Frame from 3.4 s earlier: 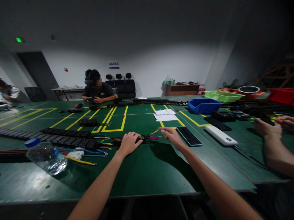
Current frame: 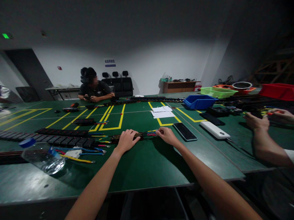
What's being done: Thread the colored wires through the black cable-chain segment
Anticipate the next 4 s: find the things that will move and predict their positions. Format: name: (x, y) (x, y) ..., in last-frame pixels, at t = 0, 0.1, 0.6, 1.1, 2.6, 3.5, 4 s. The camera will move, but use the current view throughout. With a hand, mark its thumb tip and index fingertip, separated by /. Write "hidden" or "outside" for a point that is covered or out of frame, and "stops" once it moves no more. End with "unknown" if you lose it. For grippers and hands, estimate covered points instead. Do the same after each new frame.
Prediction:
right hand: (156, 131)/(157, 135) (156, 131)/(157, 134) (158, 129)/(158, 132) (158, 129)/(157, 131) (158, 131)/(158, 134) (157, 130)/(157, 129) (158, 128)/(156, 129)

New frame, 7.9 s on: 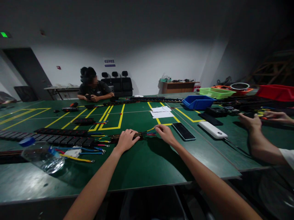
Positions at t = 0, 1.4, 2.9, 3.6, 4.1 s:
right hand: (156, 128)/(154, 129) (157, 127)/(154, 128) (158, 130)/(158, 133) (158, 130)/(158, 133) (158, 132)/(158, 136)

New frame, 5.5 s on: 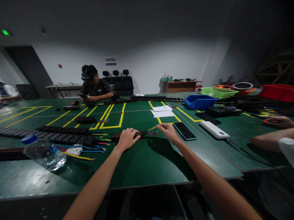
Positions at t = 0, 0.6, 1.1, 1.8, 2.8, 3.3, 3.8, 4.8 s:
right hand: (157, 126)/(156, 128) (158, 131)/(160, 136) (158, 127)/(155, 126) (159, 130)/(158, 132) (158, 127)/(160, 133) stops

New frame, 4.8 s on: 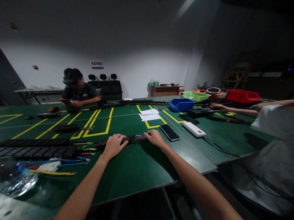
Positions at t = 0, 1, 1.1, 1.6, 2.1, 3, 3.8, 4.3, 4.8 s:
bundle of colored wires: (139, 138) (140, 137) (140, 137) (140, 137) (139, 138) (140, 138) (141, 135) (140, 134) (139, 132)

